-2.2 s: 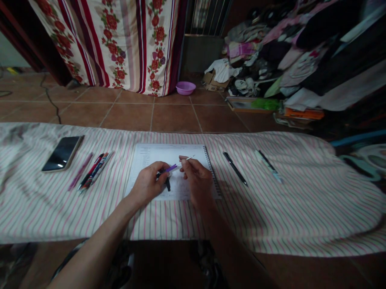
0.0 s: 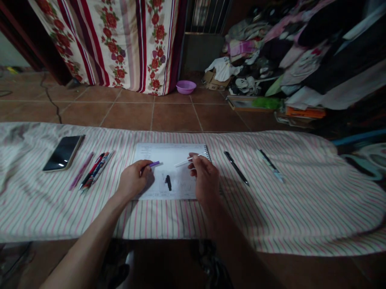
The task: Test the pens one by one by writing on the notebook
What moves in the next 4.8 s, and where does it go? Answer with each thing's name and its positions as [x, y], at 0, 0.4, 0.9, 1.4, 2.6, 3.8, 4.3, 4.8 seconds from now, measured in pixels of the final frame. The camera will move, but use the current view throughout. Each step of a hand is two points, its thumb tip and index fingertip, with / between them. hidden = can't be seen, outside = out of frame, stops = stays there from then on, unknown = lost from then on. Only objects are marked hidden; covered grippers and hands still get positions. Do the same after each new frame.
purple pen barrel: [152, 165] [159, 165] [166, 169] stops
left hand: [151, 167]/[154, 163] [156, 167]/[160, 166] [162, 171]/[166, 169] [165, 172]/[169, 171] [168, 172]/[171, 172] stops
right hand: [196, 157]/[190, 159] [196, 158]/[190, 161] [198, 157]/[192, 160] [196, 157]/[190, 159] [182, 163]/[176, 161] [184, 163]/[179, 165] [179, 164]/[175, 165] [179, 164]/[174, 164]

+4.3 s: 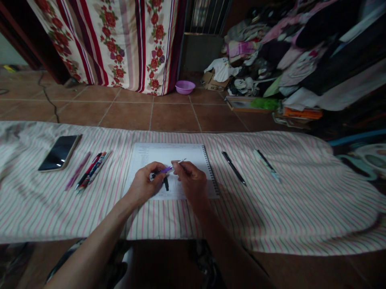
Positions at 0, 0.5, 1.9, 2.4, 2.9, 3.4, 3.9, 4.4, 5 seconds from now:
purple pen barrel: [165, 170] [164, 170] [163, 165] [166, 168] [173, 161] [166, 166] [161, 170] [153, 165] [149, 164]
thin white ink refill: [180, 162] [179, 162] [179, 160] [181, 160] [194, 155] [185, 156] [177, 161] [165, 153] [161, 152]
left hand: [164, 174]/[166, 171] [166, 173]/[168, 170] [165, 167]/[166, 164] [170, 169]/[167, 150] [146, 158]/[145, 152] [165, 174]/[166, 160] [162, 172]/[167, 169] [155, 167]/[158, 164] [151, 166]/[153, 163]
right hand: [176, 164]/[172, 164] [176, 164]/[171, 163] [175, 161]/[174, 162] [177, 160]/[176, 162] [193, 153]/[193, 157] [180, 157]/[180, 159] [170, 163]/[170, 160] [171, 168]/[172, 167] [165, 187]/[166, 181]

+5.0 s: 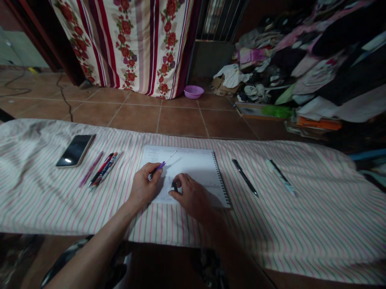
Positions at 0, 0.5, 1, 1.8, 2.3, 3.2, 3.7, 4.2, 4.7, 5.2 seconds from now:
purple pen barrel: [159, 168] [161, 169] [162, 171] [170, 175] [170, 175] stops
thin white ink refill: [171, 157] [174, 159] [175, 160] [185, 170] [185, 170] [184, 170] [184, 171] [184, 171] [182, 172] hidden
black pen grip section: [176, 186] [177, 185] [192, 170] [204, 163] [203, 162] [200, 164] [200, 164] [199, 165] [195, 166] [189, 169]
left hand: [161, 170]/[163, 167] [164, 172]/[166, 169] [165, 173]/[167, 170] [170, 178]/[173, 175] stops
right hand: [173, 191]/[175, 185] [178, 188]/[175, 179] [192, 170]/[191, 171] [204, 163]/[203, 162] [204, 163]/[202, 162] [199, 165]/[199, 163] [200, 165]/[199, 164] [199, 165]/[199, 163] [195, 167]/[194, 164] [189, 170]/[189, 166]

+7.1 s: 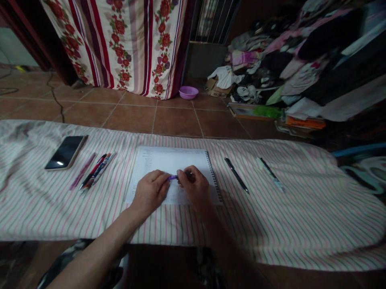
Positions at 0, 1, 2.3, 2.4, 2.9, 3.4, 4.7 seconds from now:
black pen grip section: [187, 175] [182, 167] stops
right hand: [178, 170]/[182, 177] [182, 169]/[179, 162] [185, 167]/[182, 161] [185, 168]/[182, 160] [182, 169]/[183, 170] [184, 169]/[181, 163] [183, 169]/[180, 163]

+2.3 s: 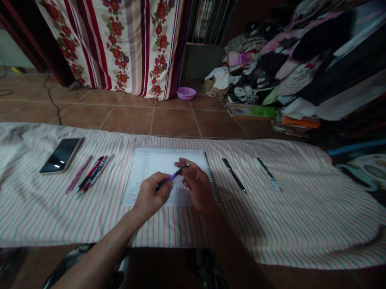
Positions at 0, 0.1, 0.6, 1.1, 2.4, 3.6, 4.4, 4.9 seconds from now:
right hand: [182, 168]/[179, 162] [182, 169]/[179, 161] [179, 170]/[180, 171] [181, 170]/[178, 164] [180, 170]/[177, 164] stops

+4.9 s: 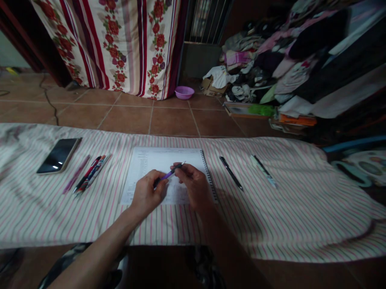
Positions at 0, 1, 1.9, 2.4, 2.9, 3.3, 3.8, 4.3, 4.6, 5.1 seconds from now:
purple pen barrel: [166, 176] [158, 173] [151, 171] [158, 175] [162, 176] stops
black pen grip section: [177, 168] [167, 164] [162, 162] [169, 167] [172, 171] stops
small pen tip cone: hidden hidden [162, 186] [184, 165] [184, 164] [183, 165] [181, 165] stops
left hand: [165, 180]/[167, 181] [159, 176]/[161, 176] [154, 174]/[155, 171] [158, 177]/[161, 175] [160, 179]/[164, 177] stops
right hand: [176, 169]/[173, 165] [172, 171]/[171, 166] [163, 187]/[159, 184] [186, 165]/[184, 162] [187, 164]/[184, 160] [185, 165]/[183, 161] [183, 167]/[181, 162] stops

